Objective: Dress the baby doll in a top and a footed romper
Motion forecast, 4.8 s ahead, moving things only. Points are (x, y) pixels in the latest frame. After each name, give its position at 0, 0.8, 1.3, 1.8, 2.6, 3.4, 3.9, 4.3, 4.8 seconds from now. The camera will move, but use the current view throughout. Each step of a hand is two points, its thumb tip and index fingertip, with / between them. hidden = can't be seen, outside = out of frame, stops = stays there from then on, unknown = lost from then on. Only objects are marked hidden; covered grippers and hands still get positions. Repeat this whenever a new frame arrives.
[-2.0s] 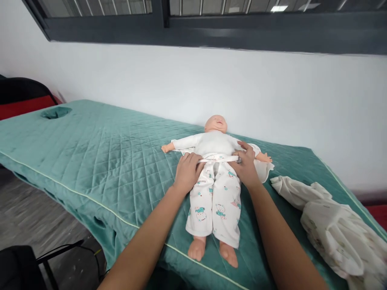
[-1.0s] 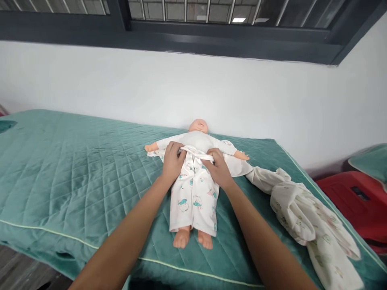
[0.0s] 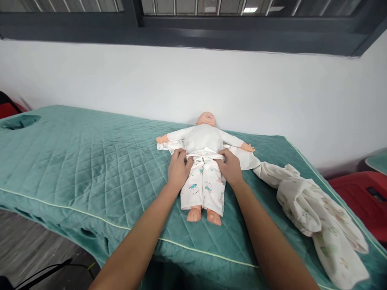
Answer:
white baby pants with teal prints: (204, 181) (204, 179) (203, 179) (203, 183) (203, 184) (203, 191) (202, 186) (200, 192) (202, 203)
left hand: (190, 157)/(191, 155) (190, 152)/(191, 151) (191, 152)/(192, 152) (192, 168)/(190, 171) (193, 165)/(191, 169) (193, 183)/(190, 183) (191, 174)/(191, 174) (195, 202)/(189, 194) (196, 211)/(185, 209)
right hand: (216, 158)/(219, 159) (213, 165)/(216, 164) (208, 166)/(217, 167) (211, 162)/(218, 167) (211, 171)/(222, 183) (210, 198)/(215, 200) (199, 208)/(209, 190) (201, 210)/(210, 192) (205, 213)/(216, 206)

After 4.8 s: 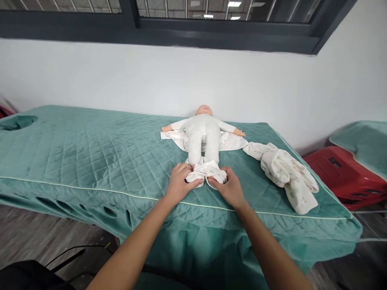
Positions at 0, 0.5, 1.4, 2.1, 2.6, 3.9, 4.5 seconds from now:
white baby pants with teal prints: (205, 172) (202, 188) (231, 197) (236, 210) (222, 201) (205, 190) (204, 201)
left hand: (201, 178)/(193, 179) (195, 189)/(182, 189) (202, 173)/(207, 162) (220, 183)/(212, 177) (209, 164)/(198, 161) (220, 147)/(209, 111) (213, 177)/(206, 171)
right hand: (208, 178)/(216, 174) (216, 191)/(218, 185) (246, 165)/(247, 168) (239, 171)/(251, 170) (266, 175)/(275, 175) (209, 130)/(220, 125) (209, 213)/(210, 210)

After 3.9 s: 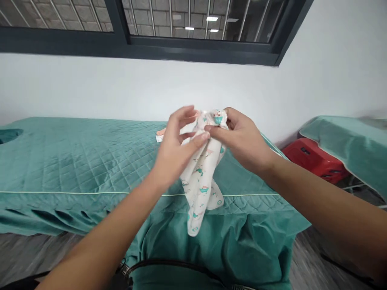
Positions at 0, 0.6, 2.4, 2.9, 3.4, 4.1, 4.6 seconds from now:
baby doll: (196, 128) (196, 128) (184, 119) (142, 123) (134, 129) stops
white baby pants with teal prints: (203, 165) (203, 181) (169, 164) (169, 164) (169, 164) (204, 148) (228, 159)
white baby shirt: (219, 140) (219, 140) (219, 140) (219, 140) (219, 140) (210, 147) (225, 141)
left hand: (211, 136)/(201, 112) (208, 161)/(202, 159) (184, 124)/(185, 130) (131, 124)/(134, 131) (122, 131)/(118, 133) (195, 144)/(199, 143) (216, 137)/(216, 125)
right hand: (203, 124)/(209, 122) (207, 194)/(208, 193) unknown

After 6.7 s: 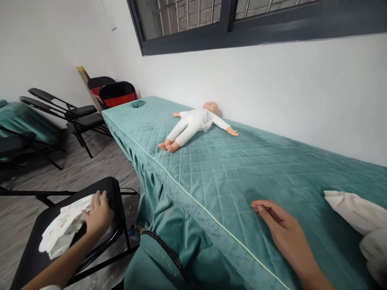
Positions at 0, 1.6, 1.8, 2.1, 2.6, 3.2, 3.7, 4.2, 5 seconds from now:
white baby pants with teal prints: (68, 224) (100, 209) stops
cream long-sleeved baby top: (354, 209) (372, 223) (336, 200) (292, 182) (298, 190) (284, 193) (293, 199) (291, 198) (287, 194)
cream romper with green prints: (376, 254) outside outside (288, 224) (262, 196) hidden hidden outside outside
left hand: (111, 204)/(108, 193) (247, 221)/(253, 222) (258, 190)/(258, 188) (257, 189)/(253, 174) (259, 190)/(252, 171) (260, 193)/(262, 191) (260, 206)/(264, 192) (249, 188)/(249, 190) (271, 174)/(267, 177)
right hand: (256, 204)/(252, 203) (369, 263)/outside (348, 223)/(346, 214) (309, 188)/(296, 171) (279, 179)/(275, 167) unknown

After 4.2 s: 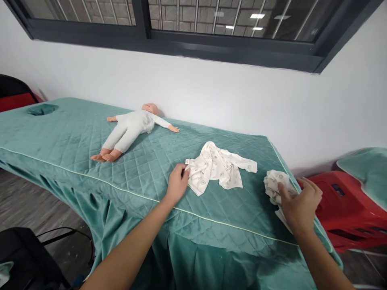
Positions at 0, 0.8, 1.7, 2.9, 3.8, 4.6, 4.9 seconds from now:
cream long-sleeved baby top: (218, 167) (210, 165) (235, 165) (198, 159) (206, 172) (200, 177) (202, 171)
cream romper with green prints: (280, 192) (290, 204) stops
left hand: (189, 169)/(190, 170) (190, 153)/(191, 156) (213, 151)/(215, 147) (180, 112)/(192, 105) (166, 138)/(162, 141) (190, 161)/(186, 154) (193, 154)/(187, 141)

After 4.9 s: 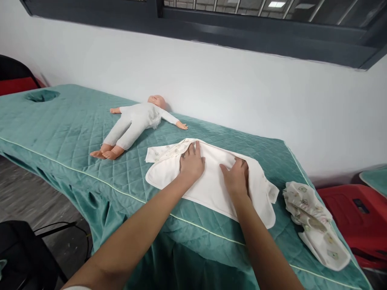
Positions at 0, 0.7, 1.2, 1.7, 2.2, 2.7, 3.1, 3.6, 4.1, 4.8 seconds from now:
cream long-sleeved baby top: (213, 177) (216, 158) (215, 159) (216, 159) (215, 157) (214, 155) (216, 155) (219, 159) stops
left hand: (203, 157)/(197, 142) (208, 141)/(202, 135) (208, 138)/(204, 135) (207, 137)/(204, 133) (208, 146)/(200, 139) (209, 152)/(201, 144) (208, 152)/(202, 144) (209, 150)/(202, 143) (209, 147)/(204, 141) (208, 147)/(202, 135)
right hand: (224, 163)/(235, 156) (227, 146)/(235, 144) (226, 145)/(233, 144) (226, 144)/(233, 145) (221, 151)/(231, 147) (215, 156)/(225, 152) (211, 163)/(217, 155) (261, 156)/(268, 154) (268, 161)/(272, 158) (223, 163)/(224, 155)

